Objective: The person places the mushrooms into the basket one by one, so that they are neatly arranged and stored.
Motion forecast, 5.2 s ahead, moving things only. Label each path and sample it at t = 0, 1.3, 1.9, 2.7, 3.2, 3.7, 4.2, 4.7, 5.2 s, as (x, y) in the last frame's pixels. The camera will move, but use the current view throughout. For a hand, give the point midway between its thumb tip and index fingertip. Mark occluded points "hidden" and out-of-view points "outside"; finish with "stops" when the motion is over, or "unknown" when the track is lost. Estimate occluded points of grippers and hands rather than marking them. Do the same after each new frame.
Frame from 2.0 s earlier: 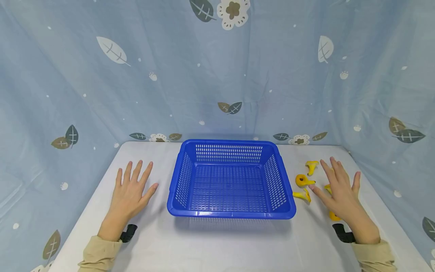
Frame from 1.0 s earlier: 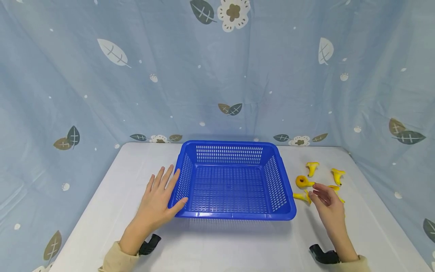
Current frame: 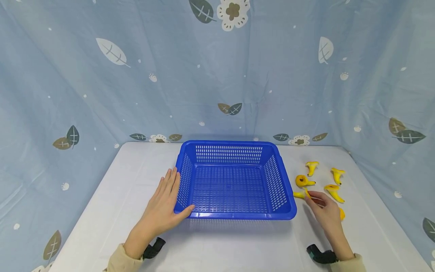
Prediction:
yellow chanterelle mushroom: (302, 196) (302, 196) (302, 196) (304, 189) (306, 181) (300, 167) (279, 155) (257, 145) (236, 143)
right hand: (308, 197) (309, 196) (309, 195) (311, 187) (313, 179) (307, 164) (286, 151) (261, 141) (239, 139)

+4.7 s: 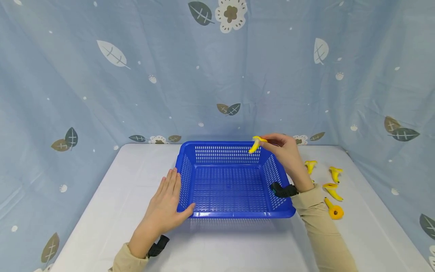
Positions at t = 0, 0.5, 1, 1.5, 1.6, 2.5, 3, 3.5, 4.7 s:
yellow chanterelle mushroom: (256, 145) (236, 143) (220, 146) (210, 149) (209, 151) (206, 173) stops
right hand: (260, 141) (239, 139) (222, 141) (210, 145) (209, 147) (205, 169) stops

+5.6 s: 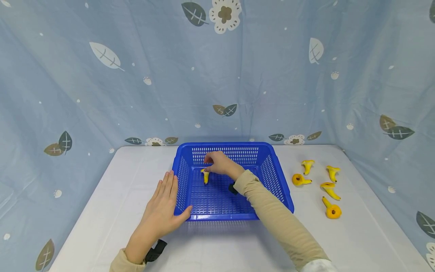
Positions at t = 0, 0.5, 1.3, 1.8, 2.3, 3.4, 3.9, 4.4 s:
right hand: (202, 169) (203, 163) (224, 165) (256, 160) (297, 152) (303, 180) (300, 181) (300, 178)

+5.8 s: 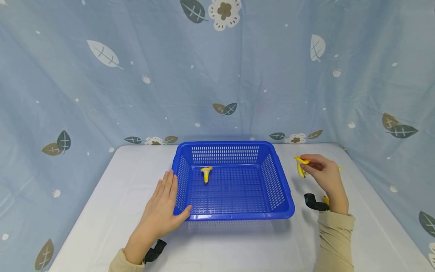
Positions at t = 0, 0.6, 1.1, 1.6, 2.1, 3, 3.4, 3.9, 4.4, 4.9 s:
yellow chanterelle mushroom: (300, 165) (300, 153) (289, 141) (266, 134) (241, 138) (227, 157) (226, 163) (225, 172) stops
right hand: (302, 161) (303, 150) (291, 136) (267, 130) (241, 135) (226, 155) (224, 163) (223, 170) stops

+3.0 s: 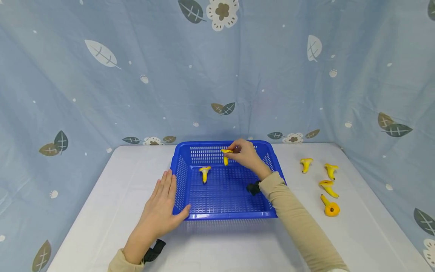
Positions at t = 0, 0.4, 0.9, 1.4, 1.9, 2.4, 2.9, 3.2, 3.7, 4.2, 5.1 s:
yellow chanterelle mushroom: (226, 156) (224, 163) (223, 171) stops
right hand: (225, 154) (223, 163) (221, 170) (221, 172) (220, 172) (220, 172) (221, 171) (221, 169) (223, 162) (225, 156) (258, 138)

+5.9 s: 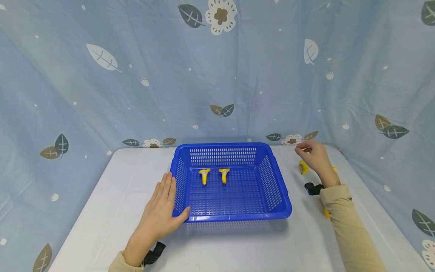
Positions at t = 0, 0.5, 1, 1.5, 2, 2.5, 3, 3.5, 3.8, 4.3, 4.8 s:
yellow chanterelle mushroom: (304, 167) (304, 167) (305, 168) (304, 167) (304, 159) (295, 150) (280, 144) (260, 141) (249, 145) (243, 150) (241, 159)
right hand: (297, 149) (304, 161) (305, 167) (305, 167) (305, 158) (297, 148) (281, 142) (259, 140) (247, 143) (242, 150) (241, 158)

